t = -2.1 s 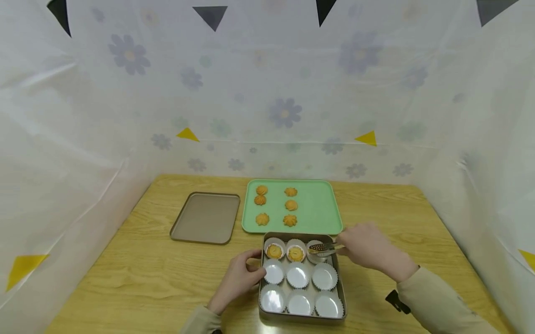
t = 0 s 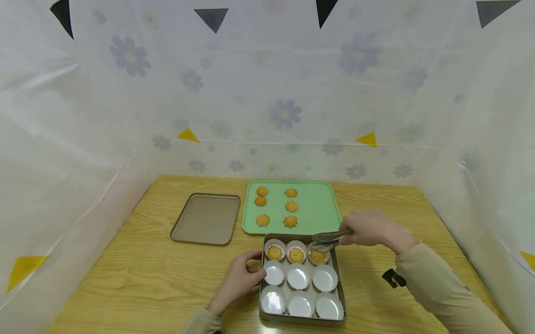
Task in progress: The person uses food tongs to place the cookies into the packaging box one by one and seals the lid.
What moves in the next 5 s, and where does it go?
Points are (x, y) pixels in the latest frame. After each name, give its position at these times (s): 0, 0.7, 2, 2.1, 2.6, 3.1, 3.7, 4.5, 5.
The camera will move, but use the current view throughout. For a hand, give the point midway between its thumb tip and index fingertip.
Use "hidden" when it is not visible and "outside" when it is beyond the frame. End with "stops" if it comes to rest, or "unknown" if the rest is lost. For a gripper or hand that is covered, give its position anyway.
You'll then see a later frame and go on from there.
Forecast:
metal food tongs: (332, 238) (320, 219) (303, 220) (303, 219) (306, 220) (303, 224) (300, 251) (290, 264) (288, 264)
star-shaped golden cookie: (290, 222) (290, 222) (290, 222) (290, 222) (290, 220) (286, 222) (279, 252) (276, 268) (274, 269)
right hand: (345, 246) (327, 224) (315, 226) (315, 227) (314, 221) (315, 227) (313, 255) (304, 264) (307, 269)

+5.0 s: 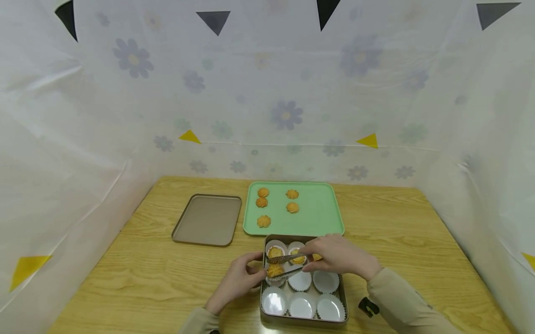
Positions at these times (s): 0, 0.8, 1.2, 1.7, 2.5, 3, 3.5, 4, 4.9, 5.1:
metal food tongs: (289, 265) (295, 258) (313, 218) (311, 209) (305, 206) (305, 207) (307, 207) (311, 208) (315, 220) (318, 223)
round ridged golden cookie: (293, 208) (293, 208) (293, 208) (293, 208) (293, 208) (294, 206) (295, 206) (298, 206) (298, 215) (299, 217)
right hand: (308, 270) (308, 257) (320, 222) (320, 219) (311, 213) (312, 215) (316, 217) (319, 218) (323, 223) (325, 228)

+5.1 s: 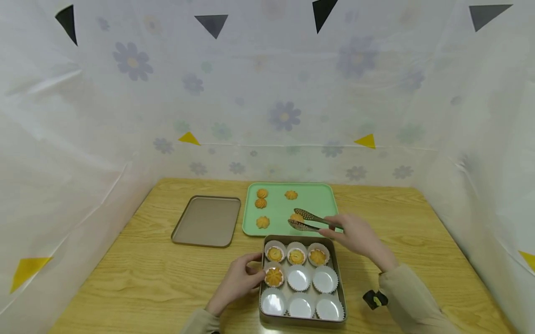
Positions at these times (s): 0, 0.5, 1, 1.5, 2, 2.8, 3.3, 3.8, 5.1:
metal food tongs: (316, 224) (323, 238) (323, 261) (317, 268) (317, 271) (315, 272) (314, 267) (325, 232) (307, 195)
round ridged golden cookie: (297, 217) (301, 234) (301, 260) (299, 268) (299, 273) (299, 274) stops
right hand: (323, 228) (330, 246) (333, 262) (328, 268) (327, 272) (329, 277) (325, 269) (331, 237) (313, 201)

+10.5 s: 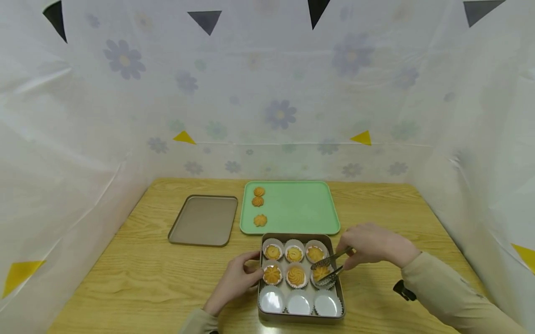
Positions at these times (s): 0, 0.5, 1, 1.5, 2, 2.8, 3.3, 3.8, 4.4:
right hand: (345, 268) (346, 269) (348, 273) (350, 265) (349, 259) (346, 261) (347, 261) (347, 259) (343, 255)

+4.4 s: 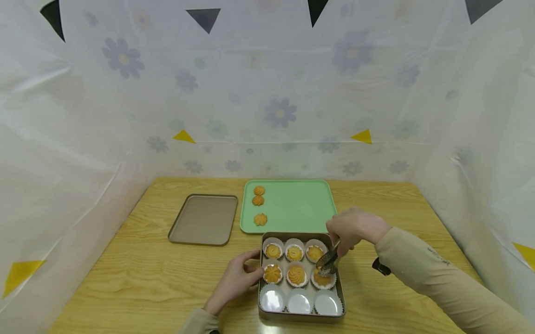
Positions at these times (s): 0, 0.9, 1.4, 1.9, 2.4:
metal food tongs: (329, 260) (312, 237) (289, 212) (278, 216) (271, 217)
right hand: (343, 255) (326, 240) (302, 220) (289, 220) (281, 221)

